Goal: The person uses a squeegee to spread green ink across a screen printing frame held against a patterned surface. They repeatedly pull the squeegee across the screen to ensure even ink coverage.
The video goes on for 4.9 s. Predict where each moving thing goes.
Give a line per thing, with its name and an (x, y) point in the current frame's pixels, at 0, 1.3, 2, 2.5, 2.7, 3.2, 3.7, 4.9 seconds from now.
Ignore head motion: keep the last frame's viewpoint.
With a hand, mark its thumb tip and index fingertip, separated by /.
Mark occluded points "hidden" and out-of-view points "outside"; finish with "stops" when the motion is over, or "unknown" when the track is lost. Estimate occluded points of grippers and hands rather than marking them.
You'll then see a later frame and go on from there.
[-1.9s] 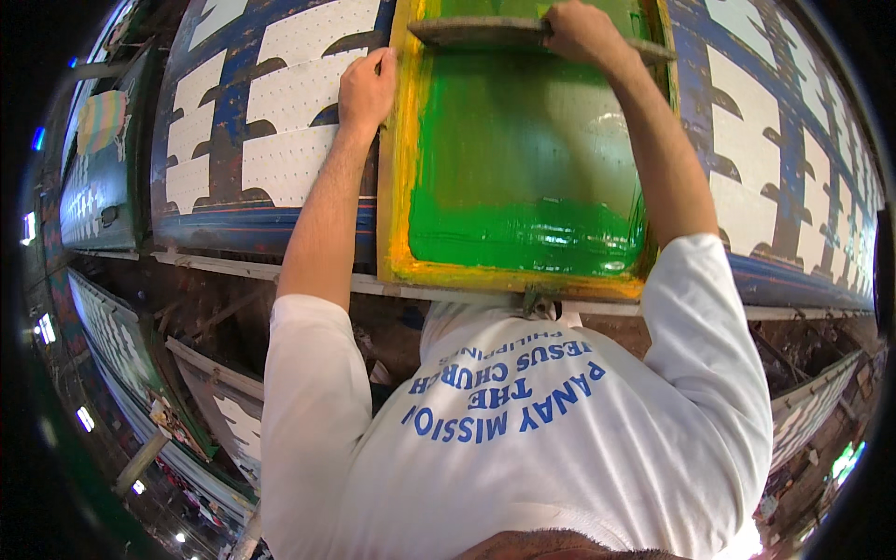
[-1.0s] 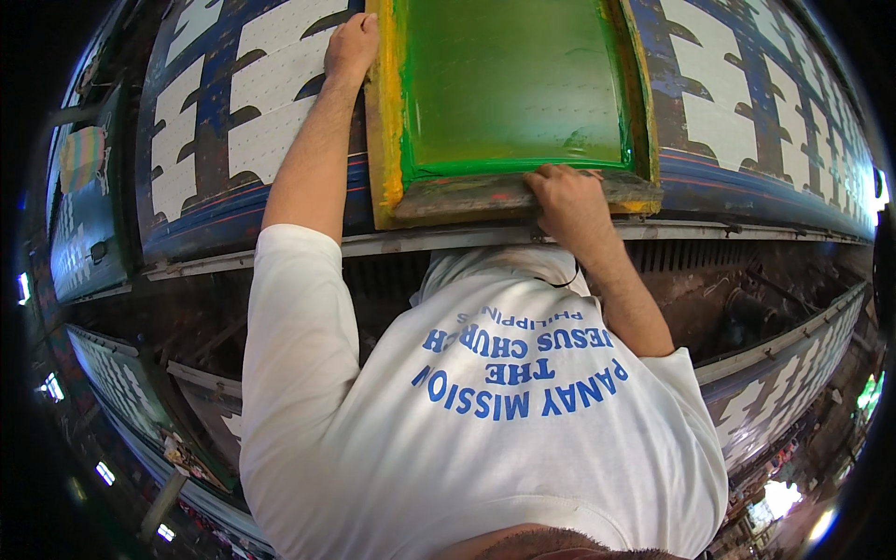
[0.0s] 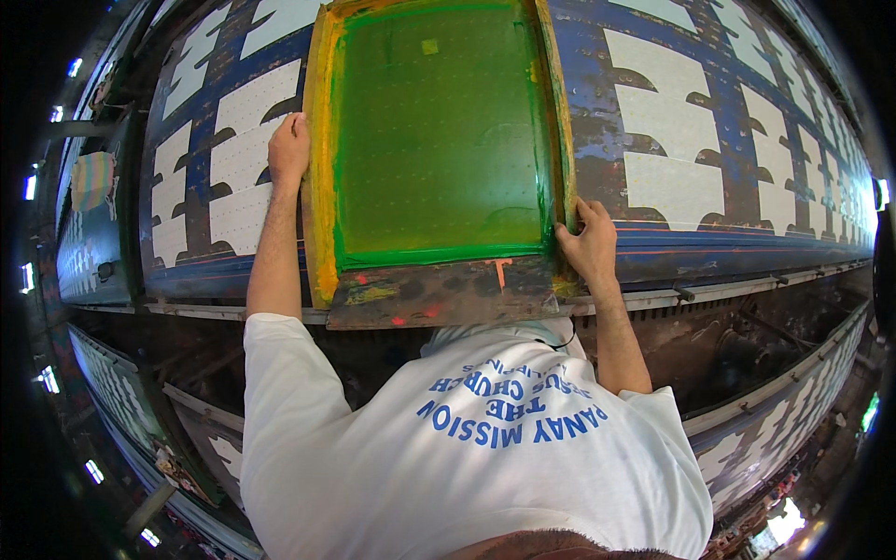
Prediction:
yellow screen printing frame with green mesh: (437, 133) (660, 141) (636, 145) (646, 144) (648, 148) (653, 151) (645, 147) (645, 146)
paint-stained wooden squeegee: (445, 293) (657, 279) (675, 280) (673, 265) (680, 270) (668, 239) (642, 63) (669, 246)
left hand: (301, 116)/(299, 113) (532, 75)/(515, 76) (542, 76)/(524, 74) (553, 78)/(535, 71) (555, 77)/(542, 73) (559, 81)/(546, 76) (545, 89)/(538, 88) (547, 81)/(538, 76)
right hand: (561, 226)/(574, 198) (721, 228)/(728, 207) (681, 304)/(673, 279) (694, 276)/(682, 251) (701, 281)/(690, 254) (683, 249)/(676, 224) (654, 66)/(651, 59) (685, 246)/(677, 232)

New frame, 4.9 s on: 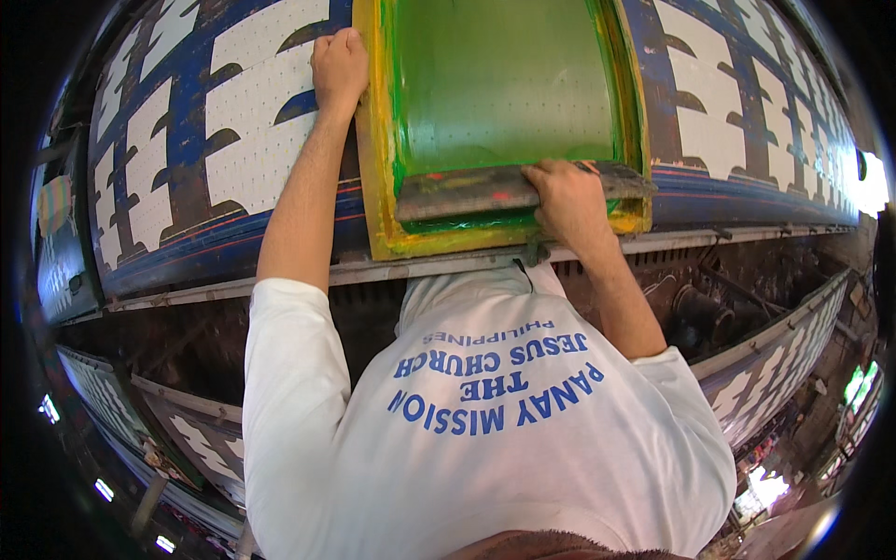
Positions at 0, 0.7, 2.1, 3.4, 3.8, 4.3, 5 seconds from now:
yellow screen printing frame with green mesh: (498, 77) (496, 83) (532, 62) (695, 102) (667, 101) (678, 102) (687, 102)
paint-stained wooden squeegee: (521, 190) (519, 228) (532, 231) (695, 220) (715, 220) (712, 208) (705, 177)
left hand: (354, 35)/(356, 32) (353, 31)/(347, 28) (346, 32)/(330, 34) (599, 36)/(577, 27) (606, 35)/(585, 26) (610, 29)/(589, 24) (619, 34)/(600, 30)
right hand: (545, 188)/(531, 172) (542, 238)/(525, 208) (652, 170)/(660, 139) (743, 182)/(748, 162) (725, 240)/(722, 215) (728, 218)/(719, 198) (720, 182)/(714, 163)

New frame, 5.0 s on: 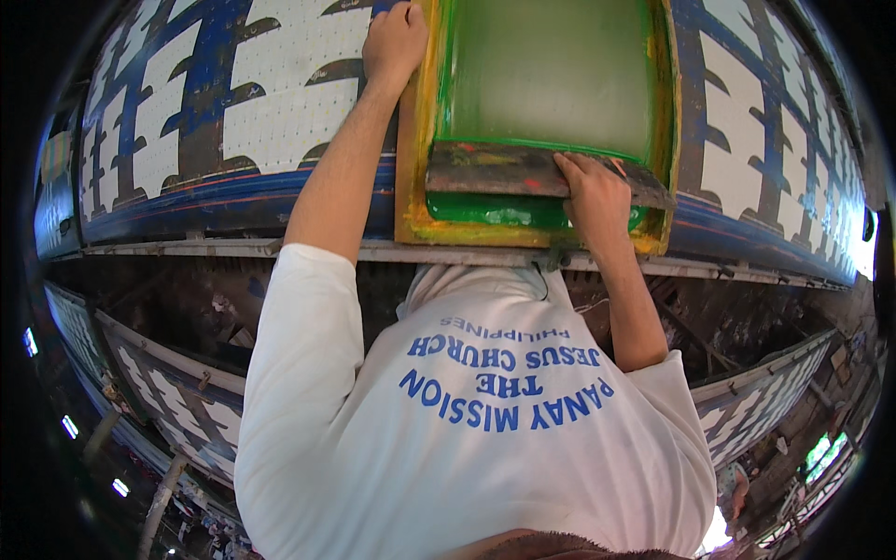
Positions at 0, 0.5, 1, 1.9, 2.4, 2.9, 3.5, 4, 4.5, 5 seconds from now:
yellow screen printing frame with green mesh: (546, 77) (538, 77) (534, 82) (543, 80) (546, 84) (533, 75) (553, 69) (562, 70) (692, 105) (731, 135)
paint-stained wooden squeegee: (546, 174) outside outside (550, 144) (549, 204) (551, 238) (536, 237) (539, 238) (670, 241) (709, 254)
left hand: (415, 8)/(409, 9) (401, 16)/(398, 24) (398, 17)/(395, 25) (405, 7)/(399, 10) (412, 6)/(401, 3) (398, 11)/(385, 11) (390, 16)/(378, 18) (380, 17)/(370, 14) outside (654, 55)/(634, 36)
right hand: (577, 183)/(562, 155) outside outside (588, 151)/(568, 133) (578, 215)/(569, 199) (594, 249)/(597, 208) (643, 181)/(658, 156) (654, 185)/(668, 156) (738, 200)/(747, 178) (757, 218)/(762, 199)

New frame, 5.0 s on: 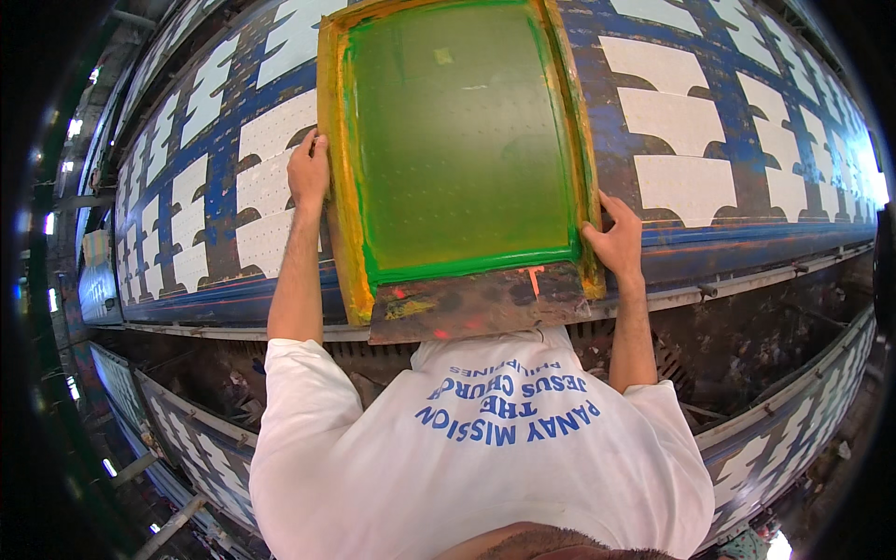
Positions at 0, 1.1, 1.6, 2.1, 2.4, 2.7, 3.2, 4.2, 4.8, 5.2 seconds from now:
yellow screen printing frame with green mesh: (459, 143) (470, 177) (466, 163) (462, 161) (456, 159) (455, 160) (455, 167) (470, 161) (467, 155) (461, 152)
paint-stained wooden squeegee: (479, 302) (474, 307) (473, 294) (464, 241) (456, 119) (444, 40) (455, 27) (475, 272) (480, 300) (474, 304)
left hand: (321, 138)/(315, 130) (342, 138)/(337, 135) (351, 131)/(346, 126) (341, 133)/(345, 134) (335, 139)/(340, 141) (330, 143)/(335, 146) (327, 143)/(333, 146) (338, 127)/(341, 125) (327, 134)/(326, 132) (320, 140)/(319, 139)
right hand: (590, 222)/(597, 189) (491, 326)/(468, 297) (502, 307)/(473, 276) (484, 247)/(462, 224) (464, 119)/(460, 116) (447, 41)/(449, 36) (447, 25)/(449, 22) (498, 282)/(477, 261) (527, 285)/(538, 231) (575, 223)/(593, 190)

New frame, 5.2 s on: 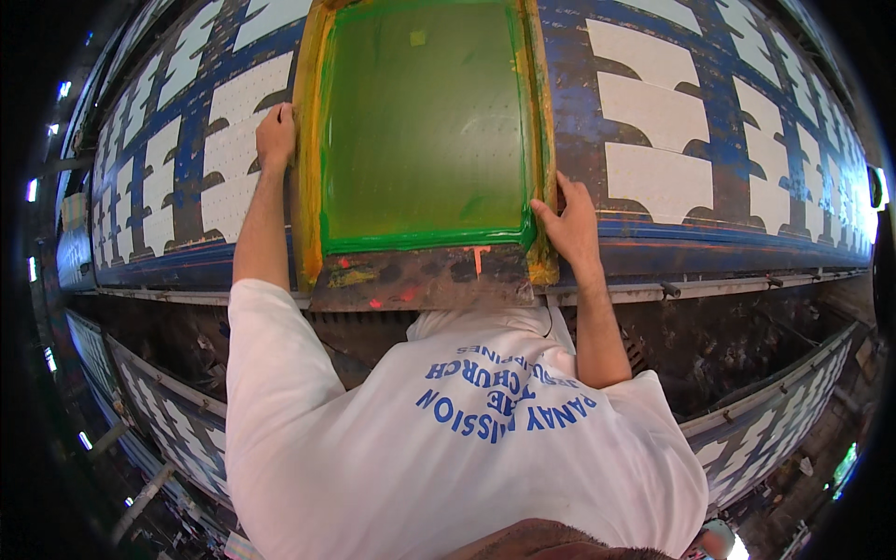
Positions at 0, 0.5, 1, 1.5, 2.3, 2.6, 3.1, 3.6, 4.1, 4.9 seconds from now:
yellow screen printing frame with green mesh: (424, 123) (426, 120) (515, 102) (647, 127) (623, 141) (633, 141) (637, 136) (637, 139) (632, 133) (628, 141)
paint-stained wooden squeegee: (424, 279) (425, 282) (513, 271) (647, 271) (661, 273) (654, 262) (660, 256) (648, 161) (623, 20) (638, 77)
left hand: (287, 105)/(288, 104) (284, 110)/(287, 110) (328, 65)/(332, 68) (501, 64)/(489, 66) (523, 67)/(508, 68) (531, 67)/(514, 64) (536, 66)/(521, 62) (534, 70)/(523, 72) (531, 80)/(518, 79) (526, 75)/(517, 78)
right hand: (535, 204)/(558, 172) (543, 207)/(560, 178) (637, 194)/(648, 165) (719, 214)/(725, 191) (677, 291)/(673, 260) (669, 278)/(660, 250) (681, 268)/(671, 243) (664, 173)/(654, 152) (634, 29)/(627, 19) (654, 81)/(648, 76)

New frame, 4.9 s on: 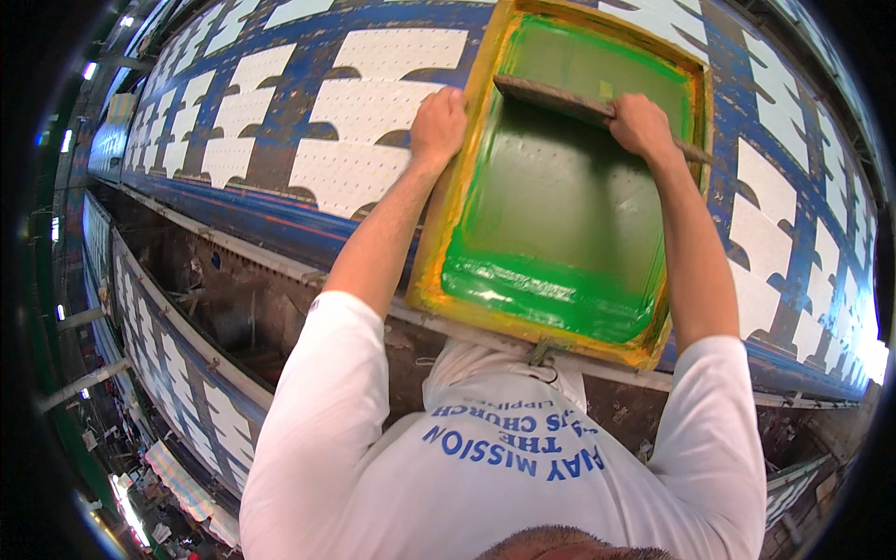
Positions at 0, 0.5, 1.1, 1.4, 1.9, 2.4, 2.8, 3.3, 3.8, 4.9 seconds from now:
yellow screen printing frame with green mesh: (567, 182) (578, 176) (578, 177) (571, 174) (583, 195) (594, 183) (672, 201) (752, 250) (744, 260) (737, 258)
paint-stained wooden squeegee: (599, 113) (551, 307) (537, 328) (523, 321) (530, 333) (533, 341) (612, 347) (708, 371) (698, 370) (727, 367)
left hand: (459, 95)/(458, 98) (467, 89)/(466, 90) (464, 87)/(459, 85) (449, 85)/(439, 81) (439, 88)/(429, 81) (434, 90)/(424, 86) (514, 69)/(498, 62) (682, 158)/(666, 147) (684, 166)/(666, 153) (696, 168)/(682, 160)
right hand: (616, 120)/(614, 115) (573, 322)/(562, 293) (542, 348)/(545, 313) (627, 315)/(649, 282) (653, 307)/(673, 282) (666, 316)/(686, 288) (724, 322)/(739, 299) (770, 341)/(779, 323) (766, 343)/(777, 325) (745, 382)/(745, 361)

